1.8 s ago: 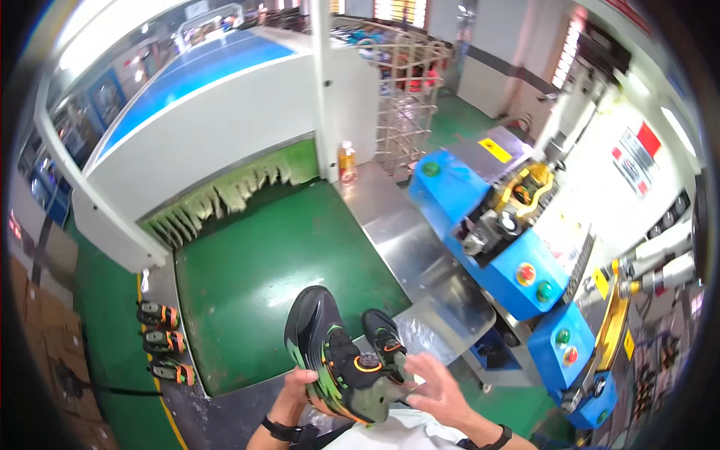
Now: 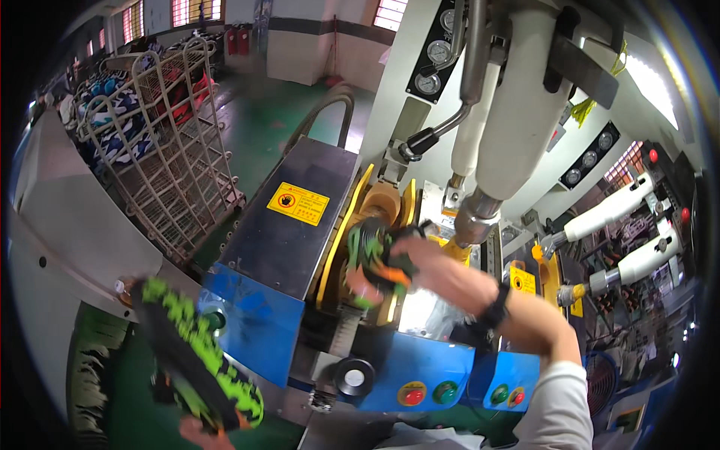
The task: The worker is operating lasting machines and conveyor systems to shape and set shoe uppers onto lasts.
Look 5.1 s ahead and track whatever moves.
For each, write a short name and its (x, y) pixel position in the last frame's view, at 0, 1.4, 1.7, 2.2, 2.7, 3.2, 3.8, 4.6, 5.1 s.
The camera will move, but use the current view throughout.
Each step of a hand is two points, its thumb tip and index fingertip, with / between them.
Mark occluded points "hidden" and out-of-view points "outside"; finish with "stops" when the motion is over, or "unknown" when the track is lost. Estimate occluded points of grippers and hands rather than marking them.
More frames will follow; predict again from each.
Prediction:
black and green sneaker on a last: (197, 354) outside outside outside outside hidden hidden hidden hidden
left hand: (203, 414)/(205, 399) outside outside outside outside unknown
right hand: (394, 251)/(392, 252) (420, 412)/(422, 381) outside outside outside unknown

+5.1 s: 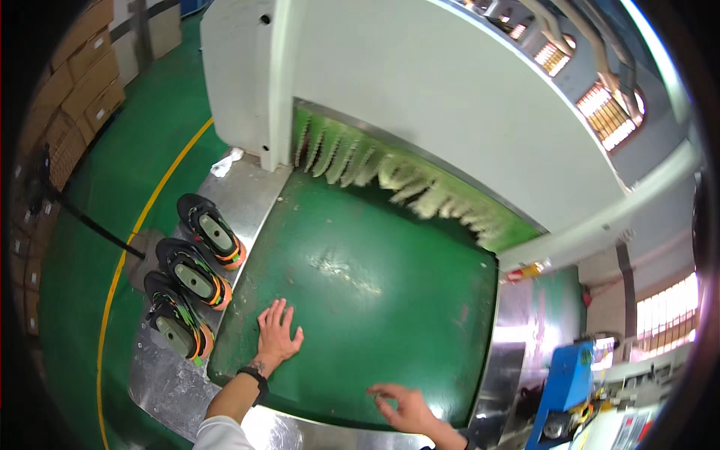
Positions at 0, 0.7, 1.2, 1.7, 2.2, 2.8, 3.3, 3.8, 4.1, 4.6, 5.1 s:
black and green sneaker on a last: hidden hidden (362, 219) outside outside outside outside outside outside hidden hidden
left hand: (296, 329)/(288, 309) (299, 338)/(291, 316) (296, 336)/(289, 316) (389, 404)/(380, 373) outside outside outside/(370, 448) outside/(383, 449) outside outside (349, 449)/(348, 439)
right hand: (381, 396)/(378, 384) (350, 196)/(357, 188) (379, 236)/(390, 227) outside outside outside outside outside outside outside outside

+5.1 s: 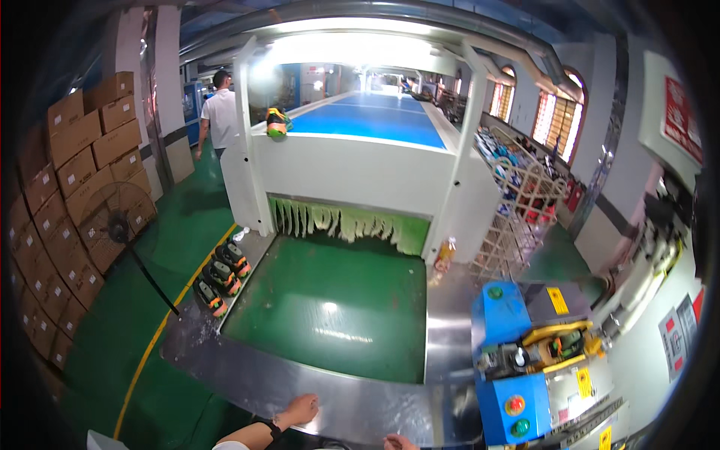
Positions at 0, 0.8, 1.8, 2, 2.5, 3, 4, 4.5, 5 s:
black, green and orange sneaker without a last: (277, 123) (277, 123) (269, 218) (300, 164) (382, 123) (375, 125) stops
black and green sneaker on a last: hidden hidden hidden hidden hidden hidden (393, 243) (349, 343) (413, 385)
left hand: (317, 406)/(317, 400) (281, 355)/(278, 351) (281, 356)/(279, 355) (279, 355)/(277, 355) (279, 356)/(277, 354) (293, 332)/(291, 322) (301, 318)/(300, 307) (335, 318)/(344, 345) (382, 388)/(409, 385)
right hand: (385, 442)/(388, 435) (292, 150)/(301, 134) (263, 210)/(276, 206) (296, 163)/(302, 157) (375, 124)/(384, 113) (369, 299)/(371, 289) (397, 252)/(394, 241) (370, 362)/(376, 343) (399, 425)/(422, 412)

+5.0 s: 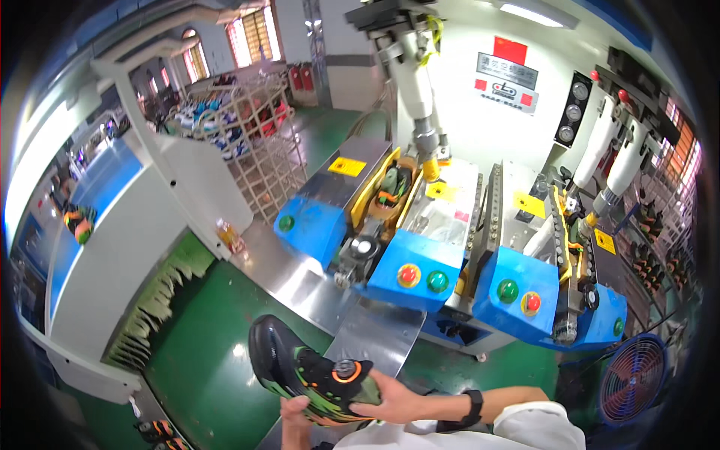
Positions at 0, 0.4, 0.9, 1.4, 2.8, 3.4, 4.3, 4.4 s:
black and green sneaker on a last: (391, 187) (391, 187) (383, 171) (260, 293) (335, 355) outside outside outside
black and green sneaker on a last: outside outside outside outside outside outside outside (242, 446)
black and green sneaker on a last: (312, 377) (415, 288) (424, 247) (399, 197) (394, 186) hidden hidden hidden
left hand: (304, 400)/(315, 369) (360, 244)/(338, 228) (377, 173)/(383, 163) (261, 321)/(260, 313) (328, 395)/(315, 372) outside outside outside
right hand: (351, 409)/(350, 377) (442, 323)/(441, 302) (443, 277)/(447, 266) (399, 178)/(406, 181) (420, 367)/(417, 348) (352, 406)/(344, 397) (254, 443)/(247, 435) (266, 435)/(258, 425)

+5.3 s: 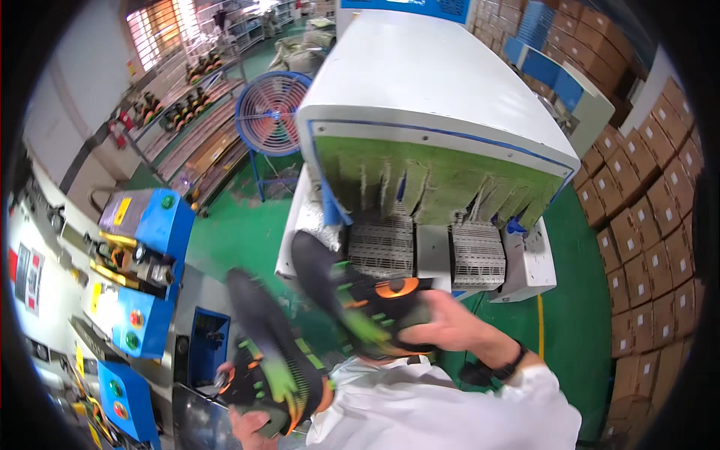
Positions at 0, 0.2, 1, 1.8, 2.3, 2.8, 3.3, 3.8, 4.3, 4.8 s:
black and green sneaker on a last: (270, 360) (357, 289) (360, 228) hidden hidden hidden hidden hidden hidden hidden
black and green sneaker on a last: (360, 301) (473, 267) (444, 247) hidden hidden hidden hidden hidden hidden hidden
black and green sneaker on a last: hidden hidden hidden hidden hidden hidden outside outside (161, 406) (148, 410)
left hand: (254, 423)/(237, 378) (318, 331)/(315, 275) (306, 351)/(296, 326) outside outside outside outside outside (200, 411)/(192, 407) (172, 407)/(169, 410)
right hand: (405, 336)/(390, 304) (477, 297)/(488, 268) (314, 318)/(305, 315) outside outside outside outside (202, 441)/(188, 449) (195, 381)/(179, 382) (175, 378)/(159, 376)

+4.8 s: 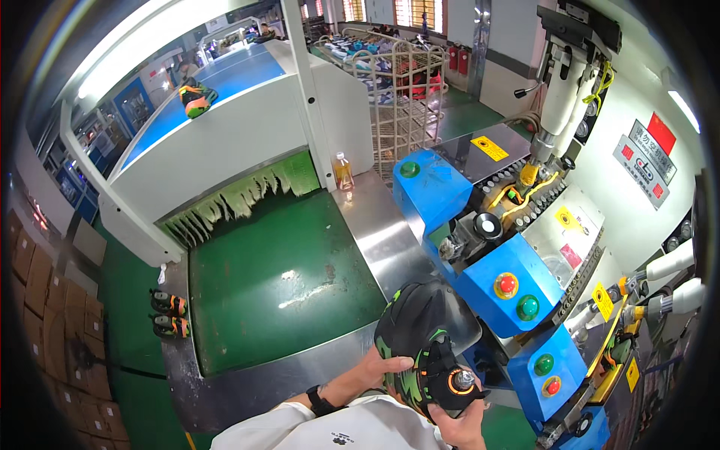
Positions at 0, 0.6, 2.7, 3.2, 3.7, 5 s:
black and green sneaker on a last: (512, 197) (512, 197) (331, 263) (360, 271) (370, 283) hidden
black and green sneaker on a last: (425, 349) (420, 334) (509, 193) (508, 205) (513, 190) hidden
left hand: (408, 360)/(416, 321) (382, 348)/(410, 320) (299, 297)/(291, 284) (341, 300)/(336, 299) (336, 303)/(345, 289) unknown
right hand: (431, 405)/(457, 372) (416, 395)/(444, 352) (525, 197)/(525, 200) (518, 203)/(532, 206) (497, 276)/(512, 244) unknown

